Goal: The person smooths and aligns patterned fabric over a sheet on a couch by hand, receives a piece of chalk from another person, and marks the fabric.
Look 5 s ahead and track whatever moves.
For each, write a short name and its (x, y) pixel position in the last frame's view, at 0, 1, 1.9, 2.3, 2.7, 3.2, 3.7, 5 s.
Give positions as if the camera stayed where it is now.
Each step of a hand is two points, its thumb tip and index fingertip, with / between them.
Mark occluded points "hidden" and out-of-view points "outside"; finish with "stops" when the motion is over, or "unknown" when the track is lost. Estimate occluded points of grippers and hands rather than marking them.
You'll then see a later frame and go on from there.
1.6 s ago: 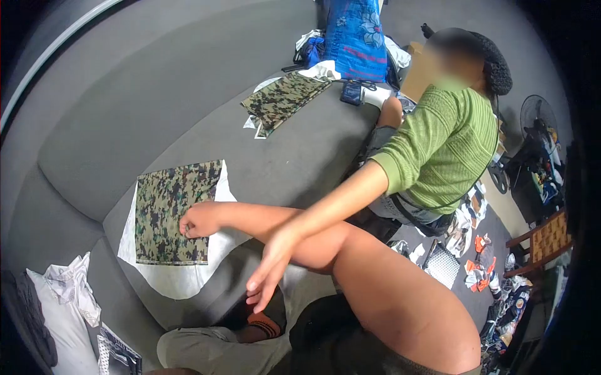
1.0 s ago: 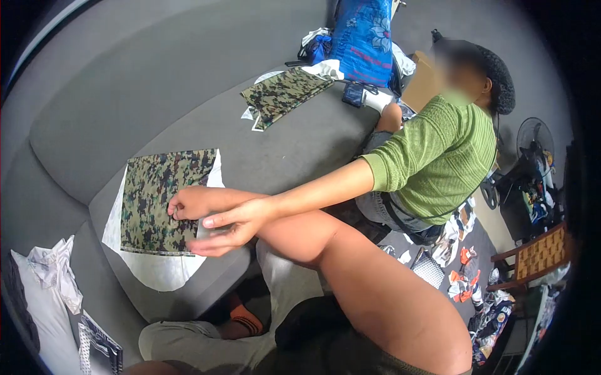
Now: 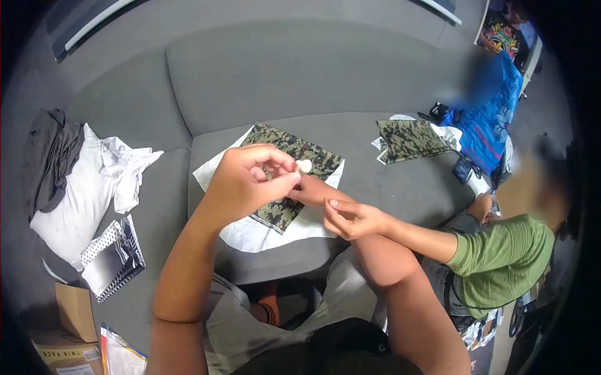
left hand: (292, 175)/(291, 173) (299, 187)/(301, 183) (226, 182)/(226, 170) (215, 183)/(213, 168) (207, 185)/(206, 174) stops
right hand: (312, 204)/(303, 206) (321, 192)/(319, 191) (289, 199)/(286, 192) stops

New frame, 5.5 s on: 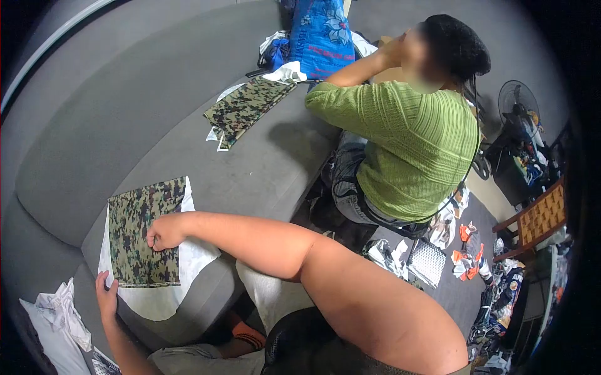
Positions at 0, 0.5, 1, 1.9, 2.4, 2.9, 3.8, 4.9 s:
right hand: (156, 251)/(153, 246) (157, 252)/(153, 247) (157, 251)/(153, 246) (157, 251)/(154, 246) (157, 250)/(153, 246) (158, 251)/(154, 247) (158, 252)/(153, 247) (506, 262)/(554, 148)

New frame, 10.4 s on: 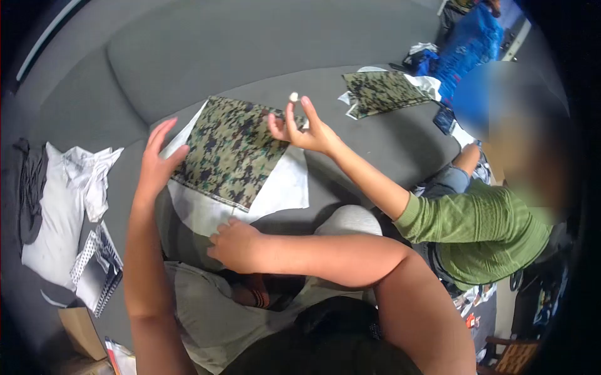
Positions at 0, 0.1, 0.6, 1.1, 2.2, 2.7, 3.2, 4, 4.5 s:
small white earbud-shaped piece: (294, 97) (294, 97) (294, 97) hidden (284, 149) (285, 151) (280, 153) (276, 156) (273, 158)
left hand: (183, 147)/(176, 127) (203, 166)/(196, 132) (218, 194)/(211, 162) (225, 186)/(215, 170) (274, 159)/(264, 152) (267, 162)/(267, 150) (271, 163)/(266, 154) (265, 168)/(264, 158) (262, 167)/(261, 162)
right hand: (227, 257)/(218, 249) (228, 266)/(222, 261) (235, 269)/(233, 265) (238, 269)/(235, 265) (254, 267)/(241, 254) (251, 258)/(242, 252) (249, 253)/(242, 249) stops

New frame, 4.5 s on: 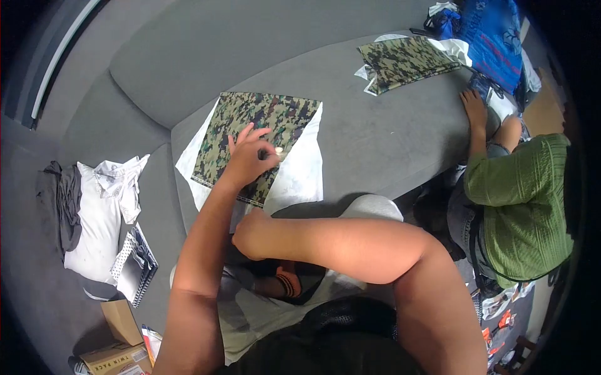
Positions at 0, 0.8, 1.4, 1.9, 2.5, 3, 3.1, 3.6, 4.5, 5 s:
small white earbud-shaped piece: (279, 151) (363, 119) (367, 119) (363, 118) (363, 117) (353, 109) (350, 107) (333, 94) stops
left hand: (272, 161)/(269, 156) (347, 122)/(344, 111) (352, 114)/(370, 115) (355, 116)/(365, 117) (354, 123)/(349, 112) (337, 120)/(337, 108) (336, 116)/(336, 102) (293, 158)/(295, 137) (257, 173)/(257, 157) (256, 173)/(256, 159)
right hand: (256, 250)/(253, 244) (260, 248)/(249, 240) (258, 242)/(244, 233) (258, 246)/(240, 231) (248, 246)/(239, 239) (251, 248)/(244, 236) (251, 246)/(246, 234) (252, 241)/(248, 233) stops

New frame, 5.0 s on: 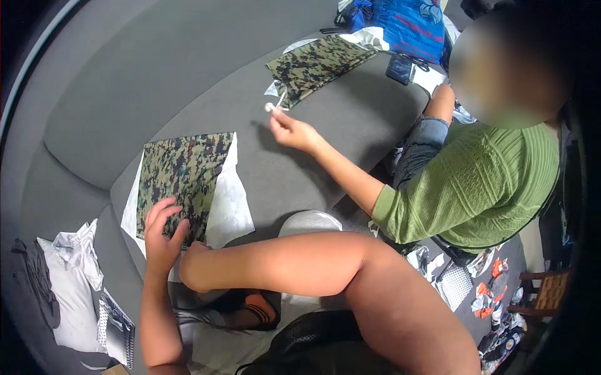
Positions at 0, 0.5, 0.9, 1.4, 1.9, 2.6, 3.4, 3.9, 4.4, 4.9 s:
small white earbud-shaped piece: (269, 108) (269, 108) (269, 108) (269, 108) (269, 108) (269, 108) (261, 137) (257, 156) stops
left hand: (182, 224)/(178, 211) (201, 188)/(194, 173) (226, 166)/(218, 152) (176, 192)/(169, 184) (194, 199)/(180, 187) (237, 160)/(230, 153) (250, 160)/(251, 154) (247, 155)/(246, 153) (251, 152)/(254, 149) (246, 153)/(245, 149)
right hand: (208, 291)/(198, 278) (205, 287)/(197, 281) (210, 281)/(202, 277) (219, 285)/(208, 277) (213, 283)/(211, 275) (218, 280)/(211, 276) (217, 288)/(206, 279) (208, 286)/(203, 277) stops

